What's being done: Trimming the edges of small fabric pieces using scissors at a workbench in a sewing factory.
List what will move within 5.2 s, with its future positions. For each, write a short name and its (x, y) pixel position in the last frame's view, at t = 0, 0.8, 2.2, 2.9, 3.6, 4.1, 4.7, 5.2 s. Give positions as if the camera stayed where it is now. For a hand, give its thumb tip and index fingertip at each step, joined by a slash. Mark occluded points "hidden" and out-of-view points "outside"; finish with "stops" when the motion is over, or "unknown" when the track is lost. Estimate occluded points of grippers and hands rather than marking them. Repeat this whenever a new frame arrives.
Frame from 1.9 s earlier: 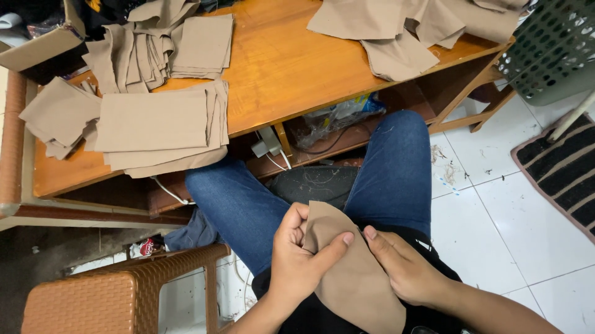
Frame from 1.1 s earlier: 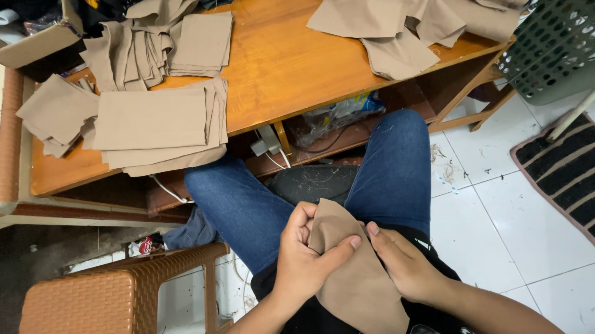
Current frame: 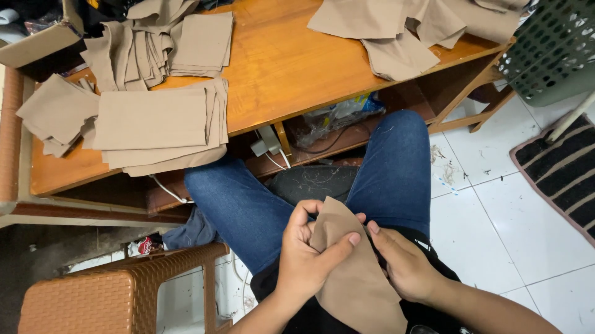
left hand: (356, 237)/(332, 215) (360, 237)/(338, 220) (358, 236)/(338, 220) (361, 237)/(342, 220) (352, 227)/(352, 211) (357, 228)/(358, 216) (357, 229)/(358, 217) (355, 225)/(363, 216)
right hand: (372, 222)/(355, 253) (372, 221)/(347, 254) (373, 221)/(371, 254) (372, 217)/(344, 240) (374, 218)/(374, 258) (374, 215)/(362, 248) (372, 216)/(364, 248) (375, 215)/(377, 254)

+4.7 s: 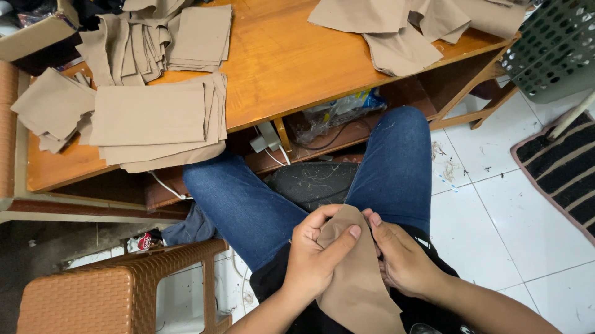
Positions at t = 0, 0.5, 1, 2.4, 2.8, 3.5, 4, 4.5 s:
tan fabric piece: (356, 274) (354, 275) (353, 275) (352, 275) (351, 275) (345, 279) stops
left hand: (357, 228)/(358, 216) (355, 224)/(364, 214) (356, 227)/(365, 211) (357, 227)/(365, 211) (358, 229)/(367, 211) (351, 228)/(362, 225) (350, 229)/(360, 224) (349, 229)/(354, 245)
right hand: (372, 214)/(365, 246) (375, 213)/(377, 253) (374, 211)/(377, 250) (373, 211)/(379, 248) (373, 209)/(377, 248) (370, 215)/(378, 254) (365, 213)/(372, 252) (366, 215)/(372, 253)

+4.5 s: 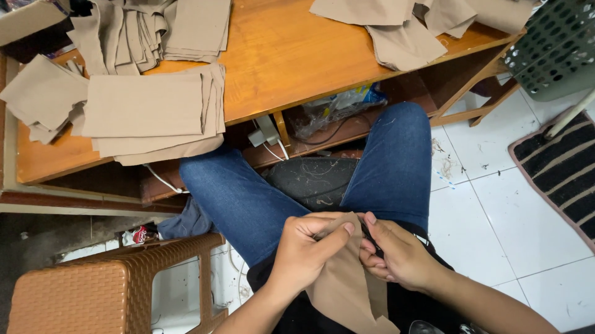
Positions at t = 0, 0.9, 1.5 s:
tan fabric piece: (346, 279) (346, 280) (359, 284)
small black thread snips: (371, 238) (367, 233) (389, 221)
left hand: (351, 226)/(356, 243) (354, 227)/(357, 249) (368, 235)/(365, 243)
right hand: (368, 212)/(373, 250) (368, 213)/(375, 250) (363, 226)/(361, 229)

